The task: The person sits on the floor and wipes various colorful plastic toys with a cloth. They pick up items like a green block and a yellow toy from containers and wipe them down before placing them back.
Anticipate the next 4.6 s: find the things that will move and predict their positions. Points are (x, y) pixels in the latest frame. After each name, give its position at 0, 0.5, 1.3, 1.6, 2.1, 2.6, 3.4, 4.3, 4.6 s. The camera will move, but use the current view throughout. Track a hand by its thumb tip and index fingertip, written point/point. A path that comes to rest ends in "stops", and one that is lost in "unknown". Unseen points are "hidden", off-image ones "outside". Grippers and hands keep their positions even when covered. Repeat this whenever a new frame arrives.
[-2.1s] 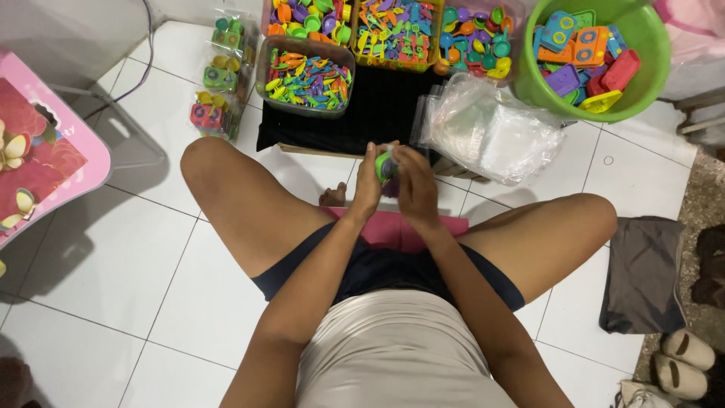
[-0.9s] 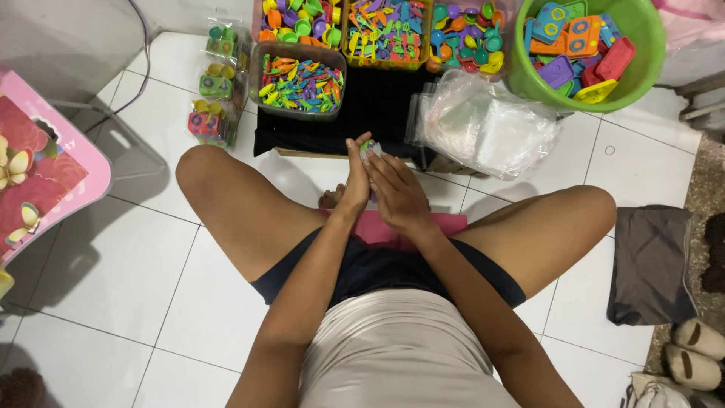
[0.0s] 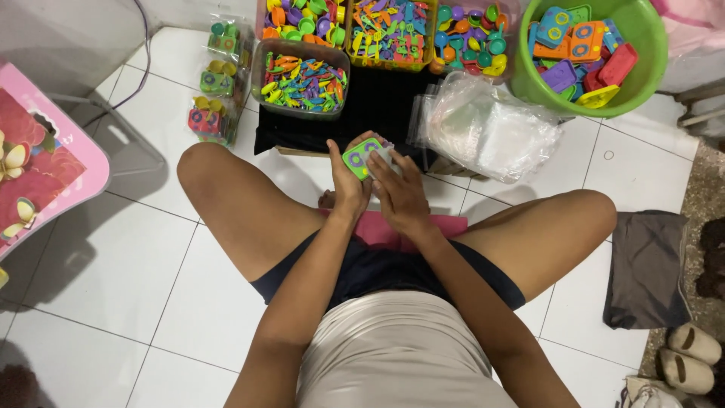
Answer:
green toy stove: (364, 159) (360, 156) (367, 168) (367, 167) (369, 162) (383, 170) (375, 165) (385, 172) (384, 166)
purple and white cloth: (381, 159) (376, 180) (385, 153) (383, 154) (381, 160) (389, 173) (387, 174) (396, 163) (397, 165)
left hand: (322, 142)/(369, 133) (323, 137)/(361, 127) (345, 142)/(353, 143) (347, 141)/(351, 143) (329, 140)/(380, 136) (365, 138)/(389, 145) (343, 143)/(384, 137) (363, 143)/(395, 150) (357, 138)/(394, 144)
right hand: (376, 182)/(367, 161) (383, 172)/(375, 151) (376, 178)/(365, 158) (374, 179)/(366, 159) (380, 180)/(370, 168) (397, 169)/(384, 162) (389, 175)/(379, 169) (404, 165)/(394, 161) (402, 166)/(394, 149)

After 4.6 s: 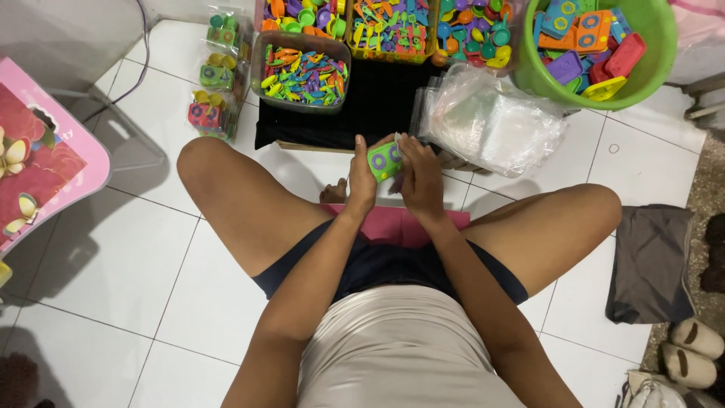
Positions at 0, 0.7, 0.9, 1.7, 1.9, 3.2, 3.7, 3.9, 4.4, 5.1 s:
green toy stove: (385, 160) (377, 159) (379, 159) (366, 149) (368, 149) (392, 148) (392, 152) (388, 154) (377, 158) (374, 144)
purple and white cloth: (399, 159) (389, 153) (390, 151) (382, 157) (384, 161) (401, 171) (398, 157) (398, 143) (394, 144) (386, 158)
left hand: (358, 130)/(396, 137) (353, 136)/(385, 129) (355, 137)/(388, 130) (329, 137)/(369, 125) (331, 137)/(368, 126) (375, 129)/(397, 142) (376, 139)/(400, 149) (367, 141)/(389, 157) (370, 127)/(389, 125) (366, 141)/(369, 121)
right hand: (404, 160)/(396, 142) (393, 167)/(389, 145) (394, 164)/(389, 143) (382, 178)/(372, 158) (382, 177)/(375, 155) (414, 153)/(405, 138) (405, 158)/(398, 138) (387, 166)/(380, 144) (385, 167)/(376, 145) (381, 173)/(369, 152)

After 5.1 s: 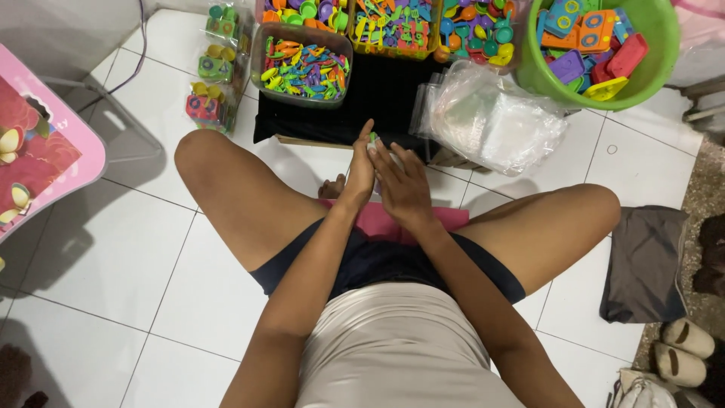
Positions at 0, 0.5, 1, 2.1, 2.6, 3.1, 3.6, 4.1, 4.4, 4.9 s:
green toy stove: (373, 142) (372, 153) (375, 154) (372, 155) (369, 153) (381, 157) (380, 157) (383, 162) (369, 153) (386, 163)
purple and white cloth: (385, 155) (380, 171) (384, 174) (387, 152) (388, 148) (389, 178) (387, 180) (391, 183) (395, 158) (400, 153)
left hand: (365, 138)/(368, 119) (362, 144)/(370, 130) (367, 146)/(369, 134) (349, 138)/(372, 135) (339, 137)/(368, 133) (351, 129)/(385, 132) (352, 128)/(386, 132) (353, 134)/(386, 138) (336, 131)/(370, 129) (359, 133)/(390, 145)
right hand: (380, 171)/(369, 149) (378, 166)/(378, 160) (380, 165)/(382, 162) (386, 170)/(375, 159) (382, 172)/(371, 161) (395, 166)/(385, 161) (398, 166)/(385, 162) (405, 159)/(395, 147) (397, 166)/(386, 154) (406, 156)/(397, 143)

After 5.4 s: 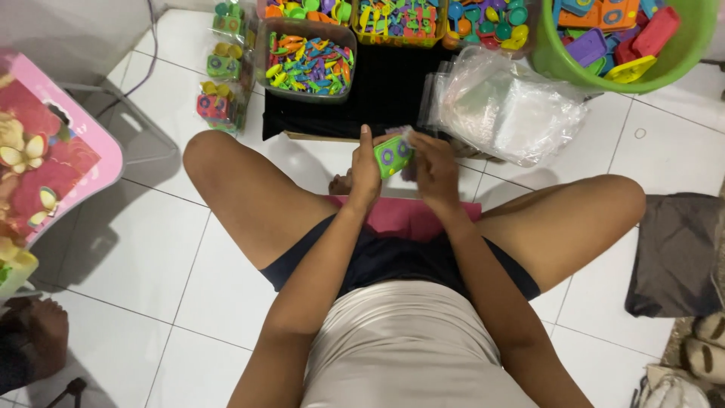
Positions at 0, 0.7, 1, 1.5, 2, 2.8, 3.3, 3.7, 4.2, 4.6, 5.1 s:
green toy stove: (392, 155) (394, 87) (400, 81) (389, 88) stops
purple and white cloth: (407, 147) (428, 162) (430, 161) (415, 152) (408, 128) (401, 135) (406, 134) (401, 148) (399, 143) (414, 152) (416, 147)
small teal toy pan: hidden hidden hidden hidden hidden hidden (474, 28) (423, 132) (413, 139) (424, 136) (426, 127)
left hand: (363, 126)/(395, 134) (374, 73)/(379, 76) (380, 71)/(376, 66) (395, 82)/(403, 66) (399, 103)/(411, 104) (403, 87)/(411, 97) (391, 87)/(398, 102) (412, 127)/(414, 115) (398, 136)/(398, 129) (411, 152)/(409, 148) (415, 146)/(413, 145)
right hand: (418, 152)/(409, 139) (434, 153)/(426, 144) (433, 153)/(426, 144) (423, 141)/(423, 131) (440, 71)/(436, 65) (479, 38)/(482, 32) (465, 38)/(477, 13) (420, 144)/(421, 113) (408, 149)/(420, 130) (425, 147)/(430, 125) (425, 143)/(424, 141)

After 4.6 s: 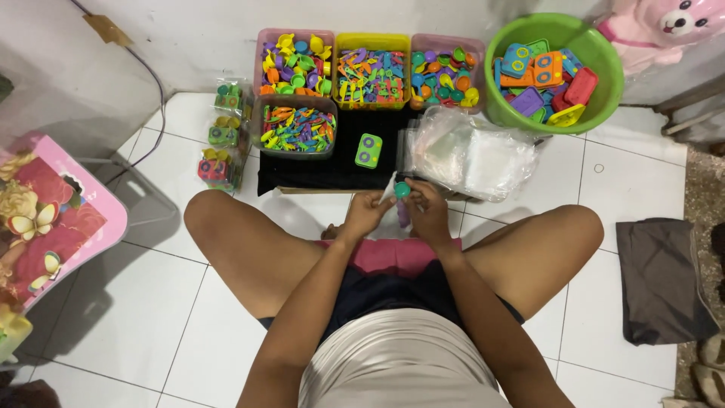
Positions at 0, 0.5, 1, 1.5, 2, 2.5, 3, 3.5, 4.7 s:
purple and white cloth: (395, 204) (397, 200) (398, 195) (390, 183) (384, 176) (382, 178) (375, 177) (379, 173) (386, 206)
small teal toy pan: (402, 189) (404, 182) (412, 189) (407, 191) (386, 207) (385, 193) (375, 207) (377, 203) (384, 200)
left hand: (392, 204)/(391, 200) (396, 198)/(394, 198) (392, 197)/(400, 197) (368, 183)/(373, 184) (369, 176)/(379, 170) (363, 178)/(374, 172) (355, 162)/(370, 164) (349, 163)/(372, 161) (385, 207)/(383, 201)
right hand: (405, 199)/(406, 179) (404, 196)/(403, 193) (414, 191)/(412, 190) (411, 190)/(411, 189) (389, 204)/(391, 203) (387, 192)/(388, 194) (374, 203)/(376, 210) (379, 203)/(379, 201) (396, 206)/(391, 202)

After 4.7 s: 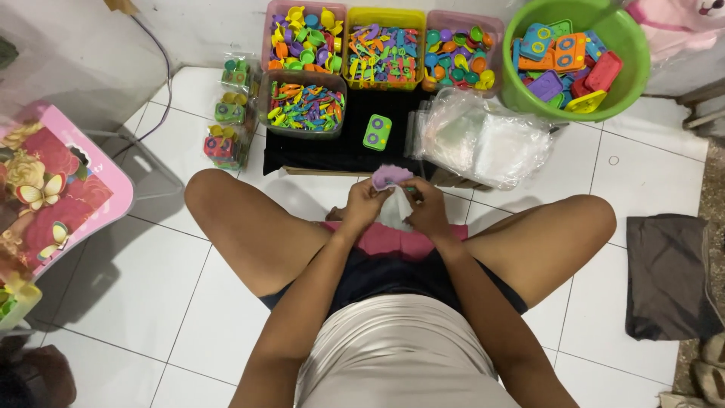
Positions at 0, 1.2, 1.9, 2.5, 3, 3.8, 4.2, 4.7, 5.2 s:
purple and white cloth: (393, 190) (398, 188) (392, 181) (397, 171) (399, 177) (378, 153) (397, 94) (405, 70) (403, 67)
small teal toy pan: (391, 184) (400, 184) hidden hidden (405, 180) (384, 156) (398, 89) hidden hidden
left hand: (392, 192)/(390, 185) (394, 196)/(395, 182) (389, 187)/(388, 180) (393, 178)/(394, 168) (402, 195)/(402, 181) (382, 170)/(381, 156) (390, 105)/(392, 100) (389, 80)/(396, 79) (397, 79)/(406, 64)
right hand: (403, 190)/(399, 186) (411, 184)/(411, 177) (406, 183)/(409, 178) (411, 176)/(414, 171) (417, 182)/(414, 176) (401, 158)/(398, 155) (417, 95)/(415, 89) (422, 85)/(419, 82) (416, 75)/(418, 76)

